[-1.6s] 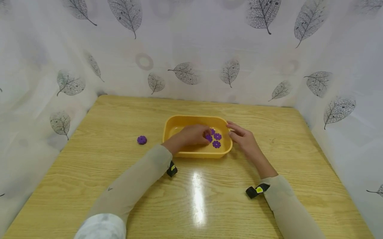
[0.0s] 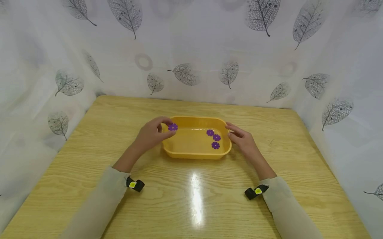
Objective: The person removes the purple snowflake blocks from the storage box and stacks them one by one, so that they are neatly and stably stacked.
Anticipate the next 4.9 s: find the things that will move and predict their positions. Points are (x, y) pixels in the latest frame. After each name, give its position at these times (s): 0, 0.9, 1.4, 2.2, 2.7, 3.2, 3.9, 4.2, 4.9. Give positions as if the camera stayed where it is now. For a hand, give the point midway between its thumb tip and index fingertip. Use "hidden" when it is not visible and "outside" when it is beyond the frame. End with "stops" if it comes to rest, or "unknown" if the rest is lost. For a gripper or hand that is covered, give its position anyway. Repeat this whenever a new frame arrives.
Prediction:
purple snowflake block: (173, 127) (144, 132) (140, 136) stops
left hand: (174, 129) (144, 132) (141, 136) (140, 138) (140, 139) (141, 139) (141, 140) (140, 134) (179, 119)

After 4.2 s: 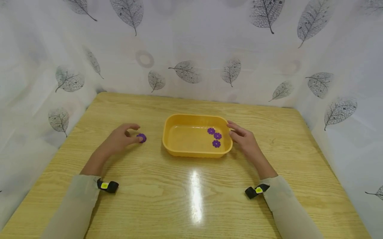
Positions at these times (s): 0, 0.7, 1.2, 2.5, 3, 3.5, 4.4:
purple snowflake block: (217, 143) (217, 143) (217, 143) (217, 144) (216, 142) (216, 142) (198, 131)
left hand: (141, 133) (180, 118) (212, 129) (217, 144) (218, 142) (217, 143) (198, 133)

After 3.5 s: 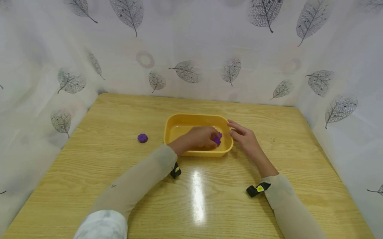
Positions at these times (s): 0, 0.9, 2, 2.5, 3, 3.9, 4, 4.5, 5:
purple snowflake block: (217, 141) (198, 130) (142, 131) (141, 135) stops
left hand: (218, 142) (199, 132) (142, 131) (141, 135) stops

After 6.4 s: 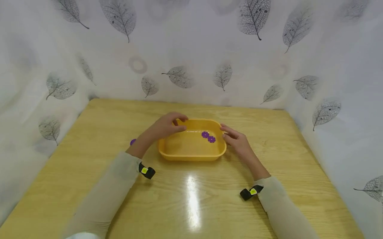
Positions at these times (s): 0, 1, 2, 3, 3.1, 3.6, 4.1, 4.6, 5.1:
purple snowflake block: (205, 135) (205, 135) (204, 139) (204, 138) (206, 137) (197, 128) (169, 127) (141, 131) (135, 136)
left hand: (186, 124) (205, 137) (203, 141) (205, 141) (206, 139) (198, 131) (170, 129) (143, 132) (136, 137)

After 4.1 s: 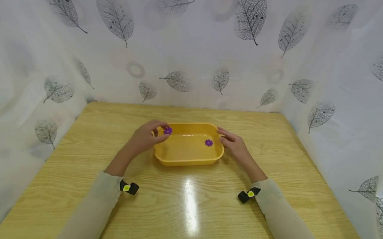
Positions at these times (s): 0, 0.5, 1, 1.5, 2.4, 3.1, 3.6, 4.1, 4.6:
purple snowflake block: (168, 131) (140, 136) (133, 141) (132, 146) stops
left hand: (169, 133) (141, 137) (134, 141) (132, 146) (133, 147) (133, 147) (134, 147) (134, 147) (133, 136)

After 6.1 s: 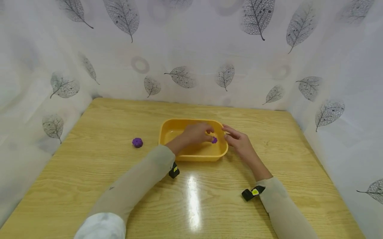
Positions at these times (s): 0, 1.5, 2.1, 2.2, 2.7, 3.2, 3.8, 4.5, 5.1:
purple snowflake block: (214, 140) (214, 143) (213, 144) (213, 144) (213, 145) (213, 141) (200, 132) (147, 126) (134, 135)
left hand: (214, 137) (215, 144) (215, 145) (215, 144) (215, 146) (216, 144) (201, 134) (148, 126) (135, 135)

